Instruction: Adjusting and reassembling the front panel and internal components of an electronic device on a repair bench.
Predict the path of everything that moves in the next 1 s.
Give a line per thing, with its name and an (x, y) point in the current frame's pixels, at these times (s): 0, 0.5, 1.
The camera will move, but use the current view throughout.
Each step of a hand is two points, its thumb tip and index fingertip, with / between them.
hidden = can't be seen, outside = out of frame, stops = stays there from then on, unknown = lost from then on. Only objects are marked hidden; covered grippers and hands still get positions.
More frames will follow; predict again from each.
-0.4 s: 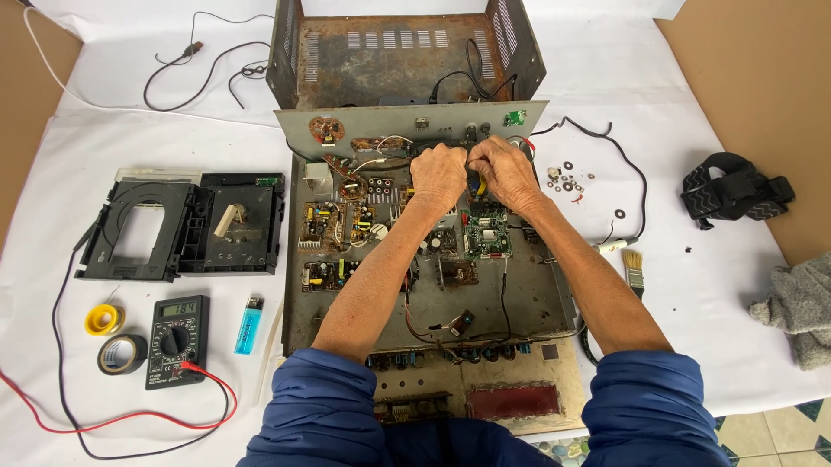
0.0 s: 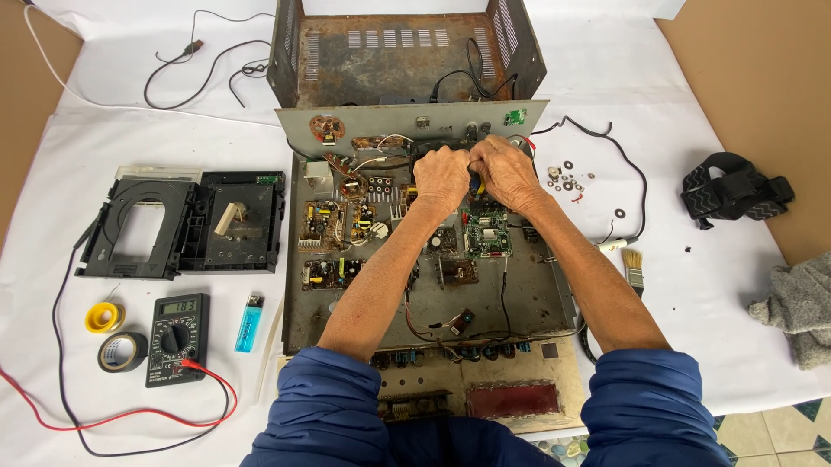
left hand: (458, 168)/(461, 168) (458, 172)/(461, 171) (427, 163)/(435, 176)
right hand: (471, 163)/(479, 165) (484, 156)/(476, 156) (505, 150)/(484, 136)

